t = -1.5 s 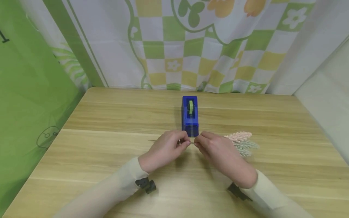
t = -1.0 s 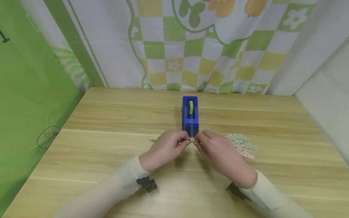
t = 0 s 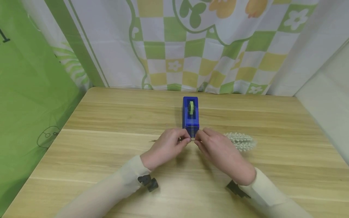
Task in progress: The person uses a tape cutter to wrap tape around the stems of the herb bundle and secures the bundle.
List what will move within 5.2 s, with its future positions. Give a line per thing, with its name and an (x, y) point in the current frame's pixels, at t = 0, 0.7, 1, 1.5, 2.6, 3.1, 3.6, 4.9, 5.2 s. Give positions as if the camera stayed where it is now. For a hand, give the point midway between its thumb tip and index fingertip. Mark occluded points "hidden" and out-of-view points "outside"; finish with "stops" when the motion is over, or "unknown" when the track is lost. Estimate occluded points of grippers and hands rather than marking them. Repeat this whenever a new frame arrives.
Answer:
green and pink herb bundle: (237, 142) (236, 139) (236, 140) (237, 141) (236, 138) (236, 138) (237, 137) (234, 135) (234, 132)
right hand: (199, 141) (198, 141) (199, 141) (200, 140) (199, 139) (198, 138) (197, 137) (198, 135) (197, 134)

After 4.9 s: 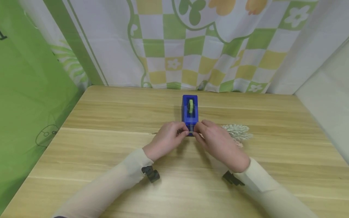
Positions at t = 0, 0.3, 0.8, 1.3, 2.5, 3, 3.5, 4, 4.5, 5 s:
left hand: (191, 134) (191, 133) (191, 133) (191, 131) (190, 123) (190, 123) (190, 123) (187, 121) (190, 133) (190, 134)

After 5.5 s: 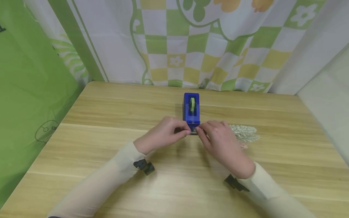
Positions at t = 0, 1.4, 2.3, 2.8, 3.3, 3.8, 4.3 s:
green and pink herb bundle: (239, 134) (239, 137) (239, 134) (239, 134) (239, 133) (242, 135) (240, 148)
left hand: (192, 133) (192, 134) (192, 134) (192, 134) (193, 134) (190, 138) (186, 149)
right hand: (200, 131) (196, 135) (196, 135) (195, 135) (196, 135) (205, 140) (202, 151)

